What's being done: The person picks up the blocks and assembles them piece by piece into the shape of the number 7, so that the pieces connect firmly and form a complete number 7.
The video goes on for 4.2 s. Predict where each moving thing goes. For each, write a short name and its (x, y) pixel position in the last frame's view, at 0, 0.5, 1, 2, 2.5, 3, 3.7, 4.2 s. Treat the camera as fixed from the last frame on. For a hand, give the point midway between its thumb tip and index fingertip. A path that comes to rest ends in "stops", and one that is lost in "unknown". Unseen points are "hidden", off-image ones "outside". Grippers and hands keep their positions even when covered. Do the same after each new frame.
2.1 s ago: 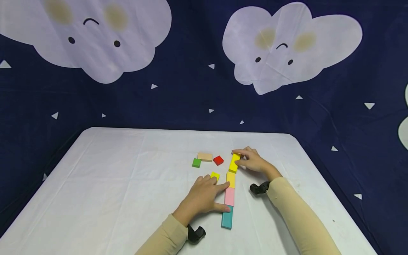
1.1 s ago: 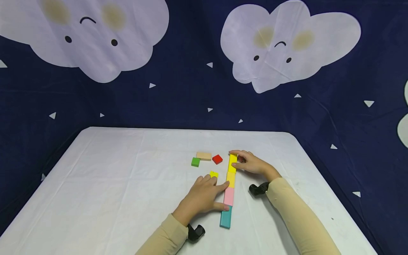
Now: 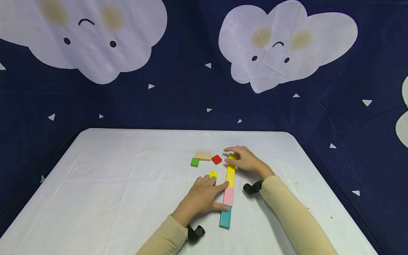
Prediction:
red square block: (216, 159) (216, 159) (216, 159) (227, 148) (232, 148) (234, 150) stops
right hand: (225, 156) (216, 160) (215, 160) (227, 148) (232, 148) (234, 150) stops

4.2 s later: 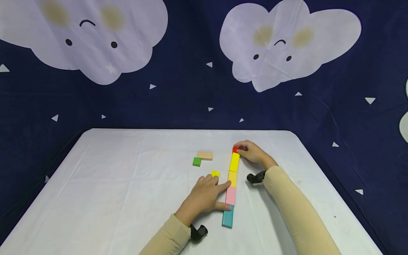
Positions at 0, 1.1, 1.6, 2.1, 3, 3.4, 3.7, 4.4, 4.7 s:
left hand: (232, 196) (232, 196) (232, 197) (233, 196) (217, 183) (216, 185) (216, 184) stops
right hand: (237, 149) (236, 158) stops

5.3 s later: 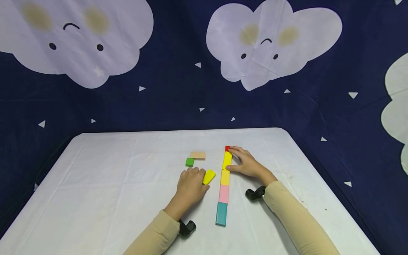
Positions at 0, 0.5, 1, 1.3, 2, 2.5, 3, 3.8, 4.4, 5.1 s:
yellow rectangular block: (209, 177) (210, 177) (211, 177) (212, 178) (213, 168) (214, 151) (216, 149) stops
left hand: (207, 181) (209, 180) (210, 180) (210, 180) (210, 169) (212, 152) (214, 149) (217, 149) (217, 148) (201, 145)

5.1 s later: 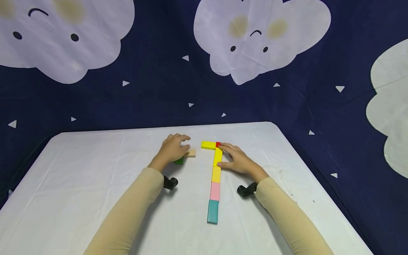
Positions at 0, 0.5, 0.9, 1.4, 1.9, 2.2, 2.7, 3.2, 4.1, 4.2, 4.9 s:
plain wooden rectangular block: (189, 153) (187, 153) (188, 154) (191, 153) (192, 146) stops
left hand: (191, 142) (188, 154) (189, 153) (191, 153) (191, 146) (192, 147) (194, 146) (196, 144) (186, 142) (185, 146) (183, 160)

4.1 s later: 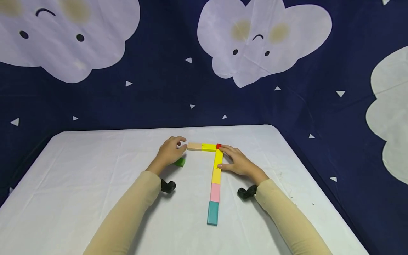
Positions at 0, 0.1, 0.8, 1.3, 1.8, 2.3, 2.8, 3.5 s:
green square block: (180, 162) (180, 162) (181, 161) (181, 152) (183, 148) stops
left hand: (187, 143) (186, 147) (183, 161) (183, 152) (183, 148) (185, 146) stops

